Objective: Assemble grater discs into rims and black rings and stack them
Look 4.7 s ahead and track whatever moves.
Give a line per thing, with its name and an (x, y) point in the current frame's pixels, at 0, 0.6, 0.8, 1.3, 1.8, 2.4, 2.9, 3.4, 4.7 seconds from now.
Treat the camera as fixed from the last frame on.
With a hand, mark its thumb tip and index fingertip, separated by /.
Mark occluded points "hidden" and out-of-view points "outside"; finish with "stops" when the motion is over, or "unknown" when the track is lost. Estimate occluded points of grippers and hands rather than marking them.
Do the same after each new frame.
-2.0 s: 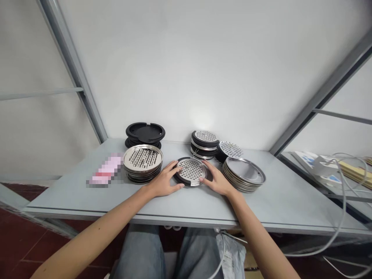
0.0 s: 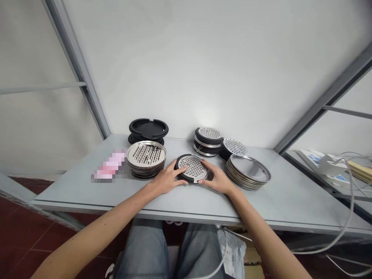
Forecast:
grater disc assembly with black ring: (193, 168) (195, 168) (195, 168) (194, 168) (194, 166) (194, 161) (193, 161) (202, 156) (209, 130)
left hand: (188, 184)/(187, 167) (188, 182)/(185, 159) (188, 182)/(185, 159) (189, 182)/(187, 164) (186, 172)/(186, 162) (179, 163)/(181, 159) (179, 161)/(180, 160) (184, 169)/(183, 158) (186, 179)/(189, 176)
right hand: (199, 182)/(200, 160) (201, 180)/(201, 158) (200, 180)/(201, 159) (199, 180)/(200, 160) (201, 178)/(201, 163) (205, 169)/(205, 158) (213, 167)/(204, 157) (212, 162)/(211, 156) (209, 138)/(208, 130)

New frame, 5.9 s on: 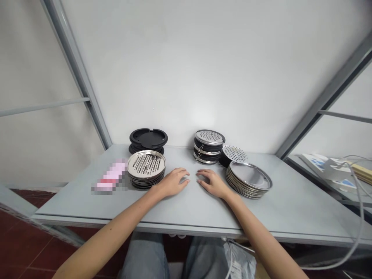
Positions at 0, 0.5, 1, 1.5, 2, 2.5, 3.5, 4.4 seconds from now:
silver rimmed metal tray: (251, 175) (251, 175) (251, 175) (251, 175) (251, 175) (251, 175) (244, 167) (190, 173)
left hand: (189, 180)/(191, 175) (189, 182)/(191, 176) (188, 182)/(190, 177) (191, 181)/(194, 178) (166, 143)/(162, 139) (190, 176)/(193, 168) (186, 184)/(189, 184) (185, 180)/(188, 173)
right hand: (198, 180)/(195, 175) (198, 181)/(196, 174) (199, 181)/(196, 175) (200, 179)/(197, 174) (201, 179)/(198, 174) (203, 175)/(200, 173) (247, 170)/(246, 170) (198, 185)/(192, 184)

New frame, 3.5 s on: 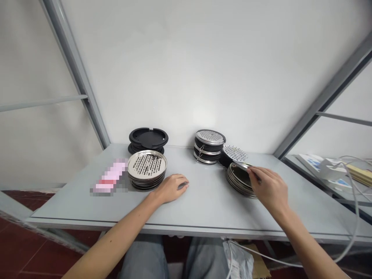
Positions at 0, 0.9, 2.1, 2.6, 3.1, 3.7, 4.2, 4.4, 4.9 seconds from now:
silver rimmed metal tray: (246, 167) (192, 173) (192, 176) (193, 176) (193, 184) stops
thin perforated grater disc: (235, 153) (235, 153) (234, 149) (210, 160) (197, 176) (193, 180) stops
left hand: (188, 185)/(191, 185) (186, 181)/(190, 174) (185, 181)/(189, 181) (181, 179)/(185, 169) (175, 180)/(183, 168) (185, 181)/(185, 175) (191, 196)/(186, 174) (191, 201)/(187, 173) (191, 201)/(186, 176)
right hand: (249, 171)/(248, 170) (200, 186)/(194, 184) (244, 149)/(241, 148) (226, 161)/(224, 157) (210, 176)/(206, 172) (209, 180)/(205, 176) (206, 178)/(202, 176) stops

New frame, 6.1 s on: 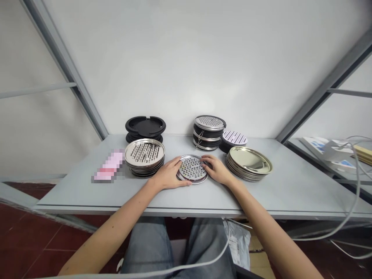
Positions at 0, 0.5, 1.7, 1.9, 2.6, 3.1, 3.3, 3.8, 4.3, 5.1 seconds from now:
silver rimmed metal tray: (192, 170) (192, 170) (192, 169) (192, 169) (192, 169) (191, 169) (193, 171) (196, 176) (195, 172) (195, 172)
thin perforated grater disc: (192, 167) (192, 168) (192, 167) (192, 167) (192, 167) (191, 169) (193, 170) (196, 176) (195, 171) (195, 172)
left hand: (191, 185)/(186, 162) (192, 184)/(186, 160) (188, 184)/(190, 179) (188, 184)/(189, 179) (188, 184)/(187, 174) (190, 187)/(185, 155) (189, 187)/(184, 155) (189, 192)/(191, 162) (192, 186)/(189, 161) unknown

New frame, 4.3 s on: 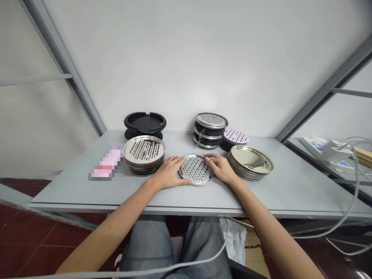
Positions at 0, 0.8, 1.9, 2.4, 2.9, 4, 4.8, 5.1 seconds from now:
right hand: (206, 159)/(202, 163) (209, 165)/(203, 163) (205, 162)/(202, 164) (206, 164)/(203, 162) (204, 163)/(200, 160) (196, 155)/(193, 154) (196, 156)/(192, 154) (194, 157)/(191, 153)

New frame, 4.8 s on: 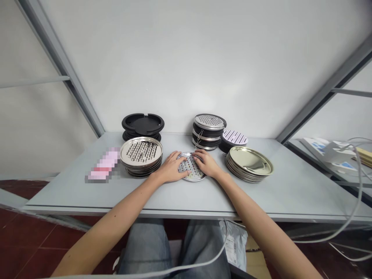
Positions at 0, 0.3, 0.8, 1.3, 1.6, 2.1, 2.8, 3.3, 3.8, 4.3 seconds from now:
left hand: (189, 173)/(187, 160) (190, 174)/(187, 159) (192, 186)/(188, 159) stops

